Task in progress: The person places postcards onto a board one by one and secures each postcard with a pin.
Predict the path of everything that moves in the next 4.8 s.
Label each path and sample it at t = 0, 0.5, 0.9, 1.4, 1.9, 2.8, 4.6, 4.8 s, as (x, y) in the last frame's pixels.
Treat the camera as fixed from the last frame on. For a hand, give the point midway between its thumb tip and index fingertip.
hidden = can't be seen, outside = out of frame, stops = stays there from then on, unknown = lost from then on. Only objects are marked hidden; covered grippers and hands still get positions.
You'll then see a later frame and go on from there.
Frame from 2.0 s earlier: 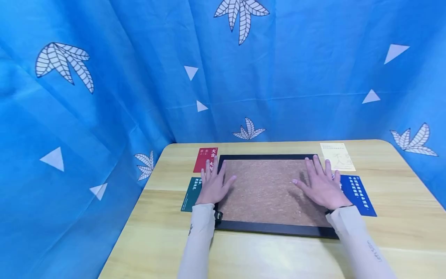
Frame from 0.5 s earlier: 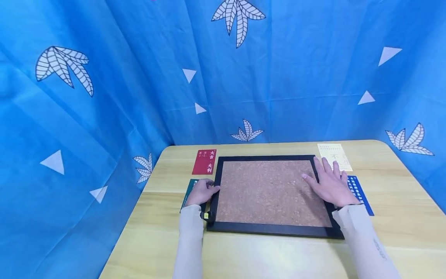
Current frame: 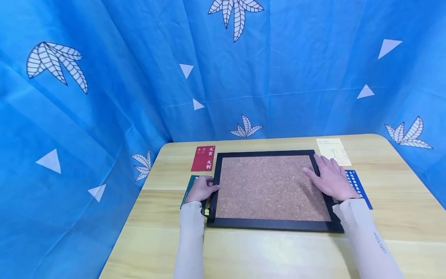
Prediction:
right hand: (308, 162) (315, 163) (335, 156) (345, 151) (349, 149) (339, 160) (349, 158) (349, 156)

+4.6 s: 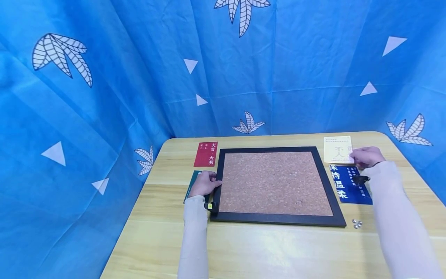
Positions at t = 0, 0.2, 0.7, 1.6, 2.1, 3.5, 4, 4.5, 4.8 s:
cream postcard: (339, 150) (339, 149) (336, 147) (335, 141) (324, 141) (293, 146) (286, 148) (277, 151) (272, 152)
right hand: (351, 155) (351, 153) (352, 149) (348, 143) (336, 142) (303, 148) (294, 151) (286, 153) (281, 155)

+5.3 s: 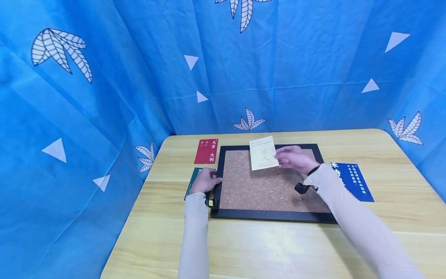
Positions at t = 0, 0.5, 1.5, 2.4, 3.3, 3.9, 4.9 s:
cream postcard: (263, 153) (256, 159) (245, 165) (241, 166) stops
right hand: (272, 156) (265, 162) (253, 167) (249, 168) (247, 170) stops

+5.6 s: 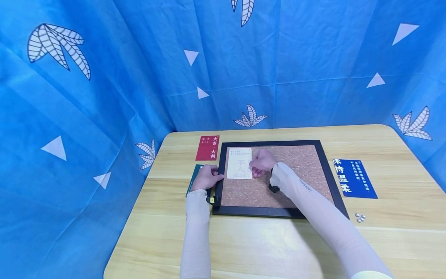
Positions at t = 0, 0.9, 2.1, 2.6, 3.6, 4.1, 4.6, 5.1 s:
right hand: (249, 169) (250, 169) (250, 169) (250, 169) (287, 164) (317, 176) (350, 197) (362, 211)

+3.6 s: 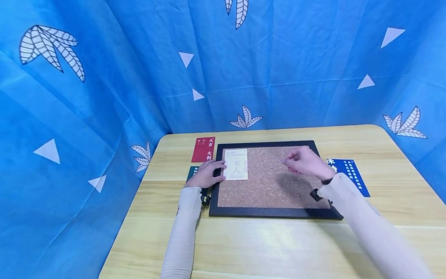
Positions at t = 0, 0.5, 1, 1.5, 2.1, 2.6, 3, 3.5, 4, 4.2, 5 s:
silver thumbtack: (357, 215) (357, 215) (357, 215) (357, 215) (356, 214) (355, 214) (354, 214) (354, 214) (355, 209) (354, 206) (354, 203)
right hand: (282, 164) (311, 175) (343, 196) (355, 209) (351, 215) (351, 216) (353, 215) (353, 215) (357, 210) (354, 208) (353, 205)

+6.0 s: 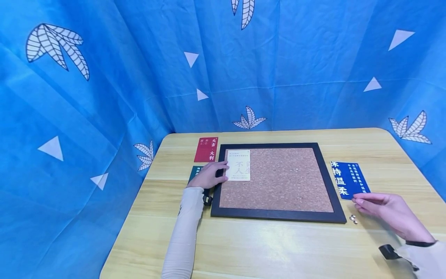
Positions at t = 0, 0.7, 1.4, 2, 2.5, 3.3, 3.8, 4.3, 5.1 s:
silver thumbtack: (353, 198) (343, 188) (326, 179) (310, 169) (297, 162) (281, 154) (275, 151) (267, 149) (259, 149)
right hand: (352, 202) (343, 190) (326, 180) (309, 170) (296, 163) (278, 156) (273, 153) (267, 150) (258, 150)

